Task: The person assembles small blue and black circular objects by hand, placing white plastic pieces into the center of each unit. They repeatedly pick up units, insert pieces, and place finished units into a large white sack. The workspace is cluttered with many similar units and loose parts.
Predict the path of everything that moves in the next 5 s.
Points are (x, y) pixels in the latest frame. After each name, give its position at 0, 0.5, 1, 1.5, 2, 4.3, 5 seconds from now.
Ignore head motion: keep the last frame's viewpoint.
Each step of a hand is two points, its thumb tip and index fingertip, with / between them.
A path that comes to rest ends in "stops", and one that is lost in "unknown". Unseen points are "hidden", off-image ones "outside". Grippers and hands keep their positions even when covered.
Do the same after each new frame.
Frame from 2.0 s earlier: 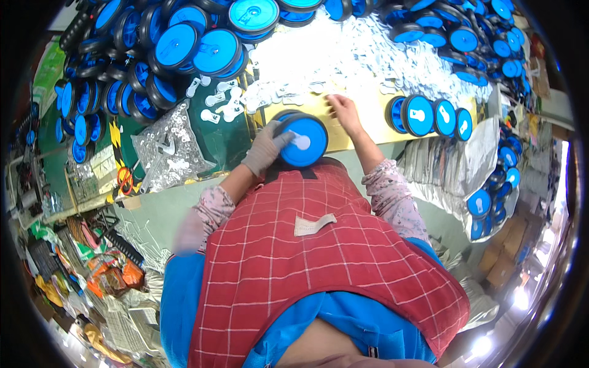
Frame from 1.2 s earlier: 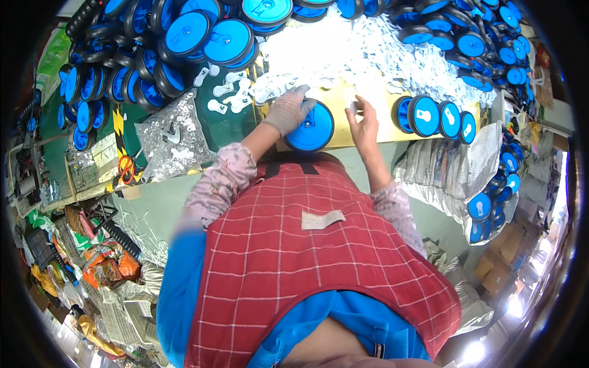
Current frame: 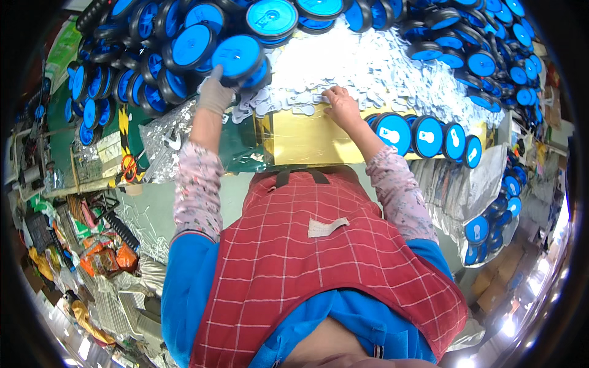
blue and black wheel unit: (240, 61) (300, 139) (301, 139) (299, 146) (305, 144) (341, 139) (341, 139)
blue and black wheel unit: (191, 47) (191, 47) (191, 47) (191, 47) (191, 47) (191, 47) (212, 154)
white plastic insert: (326, 98) (310, 131) (297, 137) (301, 148) hidden hidden hidden
white plastic insert: hidden hidden hidden hidden (308, 93) (341, 139) (341, 139)
white plastic insert: hidden hidden hidden hidden hidden (329, 80) (248, 182)
left hand: (218, 67)/(224, 66) (288, 149)/(280, 138) (292, 130)/(294, 125) (293, 151)/(291, 136) (281, 161)/(281, 147) (269, 111)/(266, 107) (220, 145)/(226, 139)
right hand: (329, 104)/(326, 96) (321, 140)/(319, 125) (300, 147)/(301, 136) (312, 114)/(312, 109) (310, 98)/(307, 90) (334, 83)/(328, 75) (257, 183)/(247, 172)

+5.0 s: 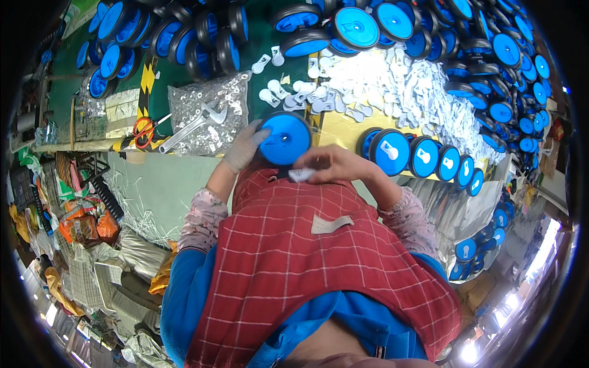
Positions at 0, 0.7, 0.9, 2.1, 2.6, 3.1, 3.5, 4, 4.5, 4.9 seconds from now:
blue and black wheel unit: (284, 139) (292, 130) (293, 132) (292, 128) (291, 131) (353, 142) stops
blue and black wheel unit: (300, 31) (300, 31) (300, 31) (300, 31) (300, 31) (295, 30) (277, 134) (286, 125) stops
white plastic insert: (301, 174) (288, 130) (292, 134) hidden hidden hidden hidden hidden hidden hidden
white plastic insert: hidden hidden hidden (281, 133) (283, 130) (356, 147) stops
white plastic insert: hidden hidden hidden hidden hidden (334, 82) (322, 87) (295, 127) (279, 124) (281, 126)
left hand: (270, 129)/(271, 123) (286, 134)/(275, 116) (287, 140)/(278, 123) (279, 123)/(282, 118) (288, 132)/(282, 118) (293, 49)/(294, 28) (263, 127)/(259, 115) (272, 130)/(274, 115) (277, 125)/(275, 117) (272, 131)/(273, 120)
right hand: (311, 176)/(300, 163) (288, 136)/(290, 101) (304, 103)/(302, 100) (297, 140)/(294, 129) (292, 136)/(297, 105) (338, 87)/(338, 82) (328, 91)/(325, 85) (309, 141)/(298, 130) (286, 127)/(284, 118) (288, 136)/(280, 124)

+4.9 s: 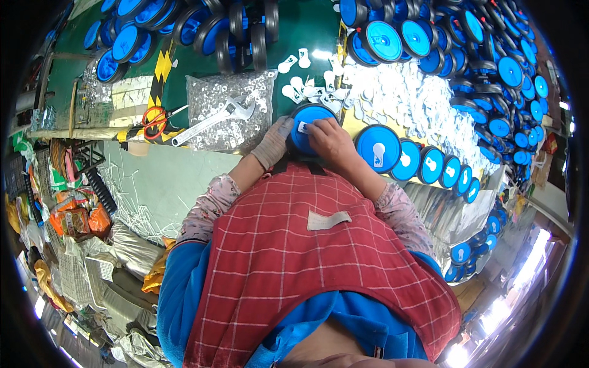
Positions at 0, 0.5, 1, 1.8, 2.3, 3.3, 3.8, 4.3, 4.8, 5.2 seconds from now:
blue and black wheel unit: (312, 130) (310, 130) (323, 129) (313, 132) (311, 132) (361, 148) stops
blue and black wheel unit: (248, 48) (248, 48) (248, 48) (248, 48) (248, 48) (257, 25) (303, 135) (305, 125) stops
white plastic insert: hidden hidden (311, 92) (320, 133) (306, 130) (360, 150) stops
white plastic insert: hidden hidden hidden hidden hidden (313, 68) (306, 129) (308, 125) (301, 124) (310, 137)
left hand: (294, 132)/(294, 120) (300, 129)/(290, 119) (300, 151)/(305, 143) (316, 106)/(309, 101) (303, 125)/(298, 115) (265, 51)/(245, 42) (293, 117)/(293, 109) (291, 105)/(286, 97) (296, 128)/(283, 113) (304, 147)/(292, 128)
right hand: (312, 137)/(306, 125) (306, 130)/(307, 102) (315, 91)/(312, 82) (326, 142)/(323, 132) (308, 133)/(313, 114) (326, 73)/(322, 65) (320, 133)/(313, 120) (320, 134)/(312, 122) (303, 130)/(302, 95) (308, 87)/(303, 83)

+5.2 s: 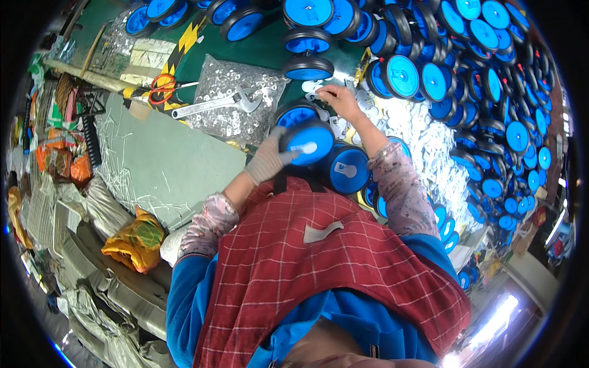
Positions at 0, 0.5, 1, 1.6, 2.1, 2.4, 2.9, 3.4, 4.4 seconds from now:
blue and black wheel unit: (303, 134) (302, 140) (306, 136) (304, 136) (310, 151) stops
blue and black wheel unit: (307, 54) (307, 54) (307, 54) (307, 54) (307, 52) (324, 88) (318, 89) (314, 91) (313, 98)
white plastic insert: hidden (340, 88) (312, 140) (297, 135) (308, 146) stops
white plastic insert: hidden hidden hidden hidden hidden (362, 100) (321, 94) (308, 90) hidden
left hand: (296, 155)/(290, 134) (279, 153)/(276, 139) (283, 142)/(287, 126) (296, 139)/(287, 125) (315, 80)/(310, 55) (314, 83)/(310, 71) (291, 105)/(300, 83) (302, 92)/(294, 83) (286, 116)/(290, 109)
right hand: (317, 100)/(313, 95) (339, 101)/(339, 86) (318, 146)/(315, 137) (302, 136)/(306, 111) (324, 98)/(322, 88) (359, 108)/(364, 100) (324, 105)/(324, 91) (308, 97)/(324, 67) (354, 88)/(353, 80)

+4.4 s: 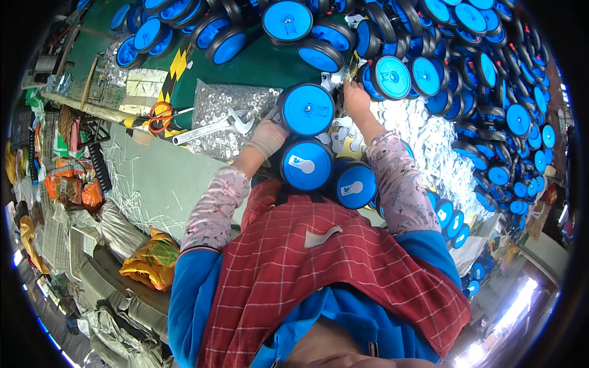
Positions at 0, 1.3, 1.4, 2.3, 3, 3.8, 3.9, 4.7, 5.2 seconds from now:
blue and black wheel unit: (327, 45) (327, 45) (327, 45) (327, 45) (331, 74) (332, 74) (331, 71) stops
white plastic insert: hidden (316, 120) (308, 112) (293, 113) stops
white plastic insert: hidden hidden hidden (326, 81) (337, 77) (329, 73) (324, 80) hidden hidden
left hand: (283, 131)/(286, 123) (287, 117)/(294, 100) (287, 120)/(294, 100) (287, 96)/(279, 76) (313, 76)/(315, 66) (321, 67)/(317, 67) (311, 53)/(318, 65) (313, 63)/(304, 55) (322, 54)/(317, 59)
right hand: (347, 93)/(346, 85) (323, 130)/(321, 119) (315, 125)/(313, 116) (319, 88)/(326, 79) (341, 87)/(340, 78) (327, 78)/(346, 59) (332, 81)/(342, 60) (349, 114)/(342, 107) (340, 76)/(343, 62)

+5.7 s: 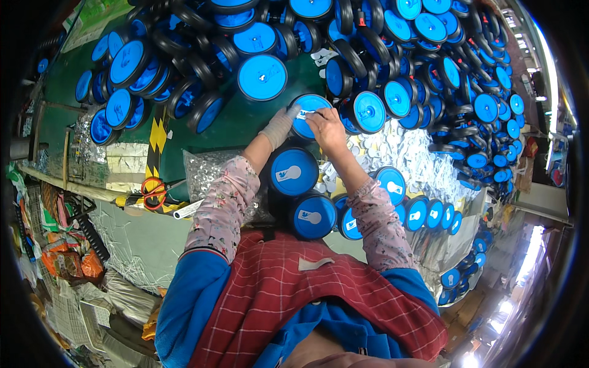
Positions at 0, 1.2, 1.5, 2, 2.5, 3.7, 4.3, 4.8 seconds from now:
blue and black wheel unit: (352, 221) (347, 203) (369, 245) (403, 316) (479, 316) hidden hidden hidden
blue and black wheel unit: (313, 216) (303, 202) (332, 264) (384, 324) hidden hidden hidden hidden
blue and black wheel unit: (294, 172) (295, 171) (301, 187) (433, 288) hidden hidden (482, 259) hidden
blue and black wheel unit: (310, 117) (291, 105) (286, 91) (437, 211) (493, 243) (479, 246) (476, 261) hidden
white plastic insert: (352, 224) (345, 206) (368, 250) (402, 312) hidden hidden hidden hidden
white plastic insert: (309, 217) (300, 201) (328, 265) (382, 325) hidden hidden hidden hidden
white plastic insert: (288, 174) (294, 175) (298, 195) (432, 295) hidden hidden (484, 261) hidden
white plastic insert: (306, 116) (297, 113) (297, 110) (444, 236) hidden (487, 250) hidden hidden
large white sack: (446, 256) (446, 256) (446, 256) (446, 256) (446, 256) (442, 245) (438, 246) (435, 252)
left hand: (297, 104)/(296, 109) (285, 131)/(294, 124) (297, 124)/(294, 122) (438, 243)/(439, 233) (478, 264)/(484, 257) (473, 266)/(477, 261) (471, 274)/(473, 269) (461, 250)/(466, 243)
right hand: (310, 124)/(309, 115) (341, 221)/(324, 205) (366, 264)/(359, 254) (398, 320)/(398, 321) (475, 307)/(477, 311) (490, 253)/(488, 254) (486, 254)/(486, 254) (458, 291)/(466, 287)

